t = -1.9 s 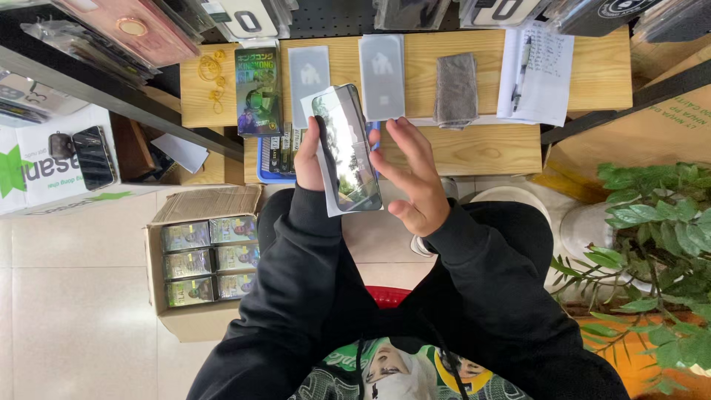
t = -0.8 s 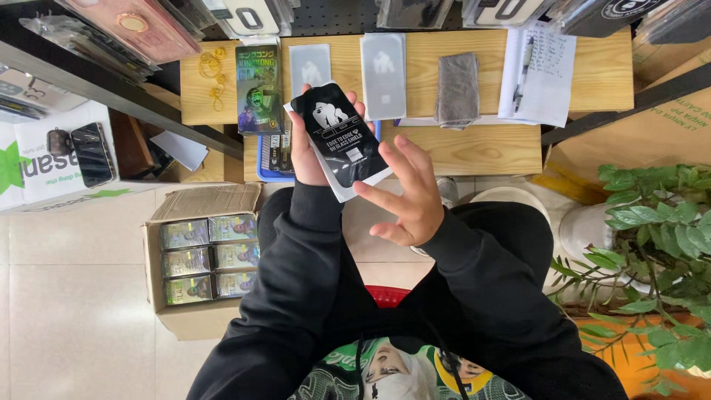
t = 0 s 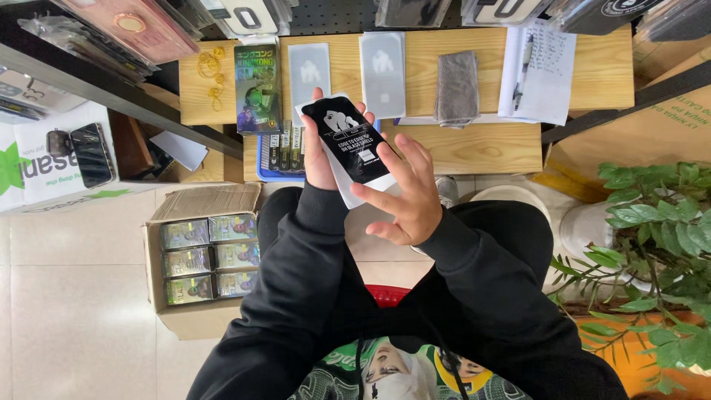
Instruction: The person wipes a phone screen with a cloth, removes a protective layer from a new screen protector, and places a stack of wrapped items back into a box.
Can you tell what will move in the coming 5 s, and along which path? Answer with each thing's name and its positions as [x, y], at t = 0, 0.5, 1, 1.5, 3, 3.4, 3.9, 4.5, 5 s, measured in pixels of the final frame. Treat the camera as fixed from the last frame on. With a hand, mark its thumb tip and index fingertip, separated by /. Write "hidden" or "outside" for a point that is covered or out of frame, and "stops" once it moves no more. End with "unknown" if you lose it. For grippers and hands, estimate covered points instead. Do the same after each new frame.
black glass screen protector: [348, 140] [333, 138] [341, 140] [364, 153] [413, 171] [432, 163] stops
translucent white sleeve: [332, 163] [336, 183] [328, 161] [351, 164] [379, 157] [368, 147] stops
left hand: [305, 115]/[323, 89] [284, 114]/[311, 86] [295, 113]/[312, 85] [342, 122]/[338, 90] [401, 177]/[367, 105] [388, 155]/[365, 107] [389, 154]/[369, 109] stops
right hand: [370, 233]/[351, 188] [397, 212]/[379, 165] [379, 232]/[360, 189] [384, 224]/[360, 184] [436, 160]/[409, 119] [479, 129]/[416, 104] [481, 125]/[420, 102] [479, 126]/[419, 105] [484, 131]/[419, 108]

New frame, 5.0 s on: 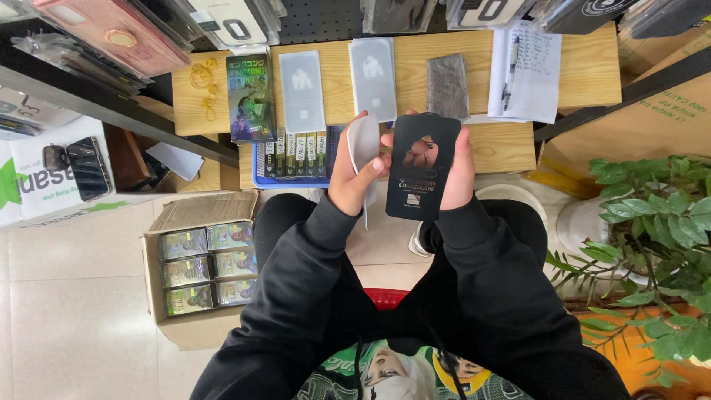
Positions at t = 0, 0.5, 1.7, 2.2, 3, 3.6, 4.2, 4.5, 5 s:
black glass screen protector: [421, 167] [421, 166] [400, 160] [381, 172] [341, 154] [370, 179] [382, 188] [378, 185] [376, 185]
translucent white sleeve: [363, 153] [364, 154] [366, 155] [352, 160] [310, 162] [345, 184] [354, 183] [349, 185] [345, 185]
grey cleaning cloth: [447, 87] [447, 87] [447, 87] [447, 87] [447, 87] [447, 87] [447, 87] [447, 92] [441, 105]
left hand: [382, 159]/[364, 114] [384, 160]/[366, 113] [386, 164]/[364, 115] [354, 150]/[401, 140] [306, 129]/[360, 113] [347, 143]/[382, 137] [358, 155]/[409, 150] [345, 143]/[404, 151] [343, 146]/[404, 153]
right hand: [472, 132]/[408, 111] [469, 130]/[406, 112] [404, 154]/[414, 108] [427, 143]/[424, 106] [345, 240]/[324, 198] [369, 210]/[350, 166] [467, 93]/[472, 80] [455, 88]/[468, 77] [446, 98]/[456, 90]

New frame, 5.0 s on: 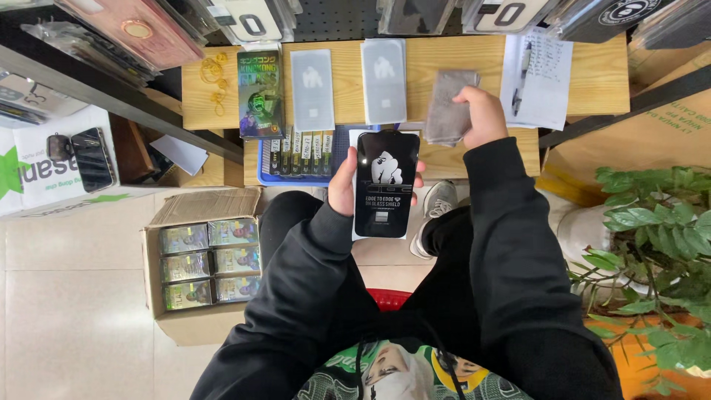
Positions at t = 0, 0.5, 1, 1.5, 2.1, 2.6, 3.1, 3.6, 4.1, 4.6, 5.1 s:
black glass screen protector: [386, 184] [392, 177] [378, 193] [349, 147] [372, 164] [381, 173] [348, 150] [392, 185] [389, 192] [363, 153] [369, 162]
translucent white sleeve: [354, 183] [367, 179] [360, 202] [317, 127] [347, 152] [349, 145] [312, 128] [379, 150] [374, 158] [337, 154] [344, 162]
grey cleaning cloth: [451, 107] [451, 126] [391, 157] [363, 210] [404, 177] [415, 166] [394, 182] [415, 144] [404, 154] [369, 200] [421, 158]
left hand: [354, 144]/[414, 154] [366, 144]/[412, 145] [361, 145]/[385, 139] [310, 129]/[367, 116] [342, 132]/[384, 120] [348, 147]/[372, 134] [307, 131]/[354, 109] [382, 153]/[398, 138] [380, 155]/[396, 142] [333, 125]/[381, 118] [343, 127]/[380, 115]
right hand: [455, 100]/[464, 93] [449, 133]/[454, 127] [388, 169]/[368, 162] [360, 217]/[344, 213] [398, 160]/[409, 167] [408, 147]/[430, 150] [386, 169]/[407, 172] [412, 133]/[429, 138] [400, 148]/[417, 151] [366, 193]/[370, 186] [422, 146]/[428, 145]

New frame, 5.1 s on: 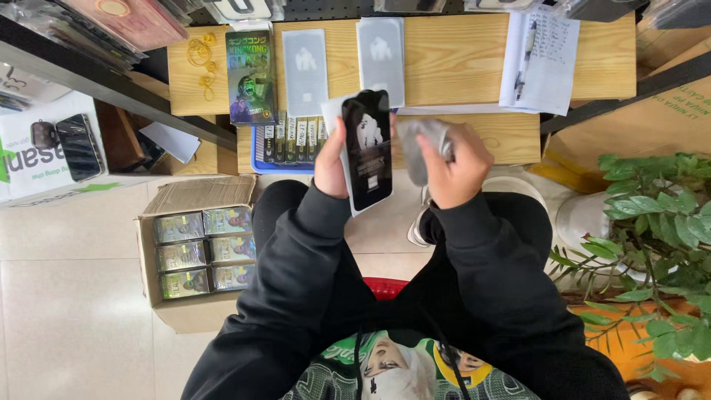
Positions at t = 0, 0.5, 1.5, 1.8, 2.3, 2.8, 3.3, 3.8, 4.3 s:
black glass screen protector: [368, 150] [381, 172] [342, 122] [332, 122] [354, 146] [362, 155] [370, 161] [378, 166] [385, 167]
translucent white sleeve: [342, 150] [364, 161] [310, 111] [298, 116] [327, 150] [330, 154] [335, 152] [342, 133] [353, 130]
grey cleaning cloth: [423, 147] [392, 128] [362, 183] [374, 204] [472, 110] [459, 99] [455, 80] [461, 75] [461, 75]
left hand: [341, 113]/[380, 100] [367, 129]/[390, 117] [304, 102]/[357, 87] [290, 93]/[341, 77] [312, 110]/[375, 103] [320, 125]/[383, 109] [328, 127]/[397, 121] [344, 122]/[403, 127] [353, 119]/[415, 138]
right hand: [424, 133]/[430, 133] [389, 142]/[384, 127] [361, 198]/[346, 189] [378, 199]/[367, 187] [501, 86]/[497, 79] [472, 70]/[483, 89] [465, 69]/[493, 41] [437, 96]/[437, 92] [449, 113]/[447, 96]

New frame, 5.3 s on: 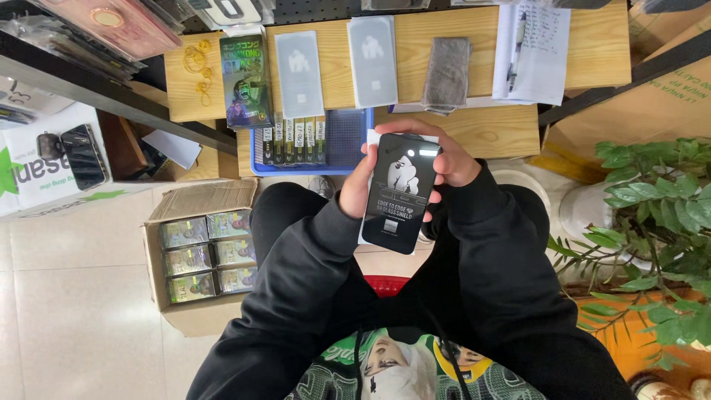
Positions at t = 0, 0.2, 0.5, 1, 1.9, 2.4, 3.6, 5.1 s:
black glass screen protector: [400, 193] [400, 194] [410, 185] [482, 125] [475, 135] [436, 137] [365, 135] [374, 119]
translucent white sleeve: [367, 200] [367, 201] [373, 192] [399, 177] [418, 208] [420, 197] [365, 134] [373, 119]
left hand: [372, 140]/[431, 161] [372, 142]/[433, 161] [375, 138]/[437, 164] [403, 152]/[400, 170] [428, 201]/[429, 197] [426, 181]/[422, 179] [353, 116]/[351, 116] [364, 122]/[339, 117]
right hand: [440, 148]/[387, 125] [443, 153]/[380, 129] [463, 145]/[386, 130] [569, 87]/[481, 59] [548, 92]/[462, 74] [499, 97]/[423, 82] [384, 156]/[385, 150] [390, 123]/[412, 114]

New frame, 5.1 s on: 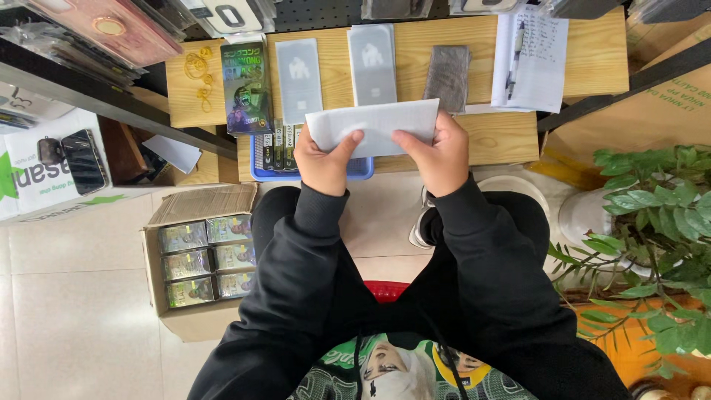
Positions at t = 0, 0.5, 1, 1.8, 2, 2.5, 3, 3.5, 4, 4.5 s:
black glass screen protector: [373, 128] [376, 124] [366, 120] [383, 130] [382, 131] [375, 125] [372, 124] [381, 87] [373, 82] [373, 70]
translucent white sleeve: [372, 128] [375, 123] [365, 120] [381, 130] [381, 131] [374, 125] [371, 124] [381, 87] [373, 82] [373, 70]
left hand: [363, 130]/[339, 126] [343, 124]/[340, 123] [333, 119]/[305, 90] [373, 137]/[344, 127] [372, 139]/[339, 131] [351, 125]/[338, 124] [339, 122]/[334, 121] [341, 127]/[323, 110] [370, 140]/[363, 126] [382, 152]/[374, 137]
right hand: [389, 132]/[410, 123] [407, 123]/[414, 126] [391, 136]/[438, 77] [392, 130]/[427, 121] [385, 130]/[428, 120] [399, 126]/[417, 124] [400, 120]/[405, 124] [398, 118]/[399, 99] [376, 120]/[374, 99] [375, 114]/[374, 93]

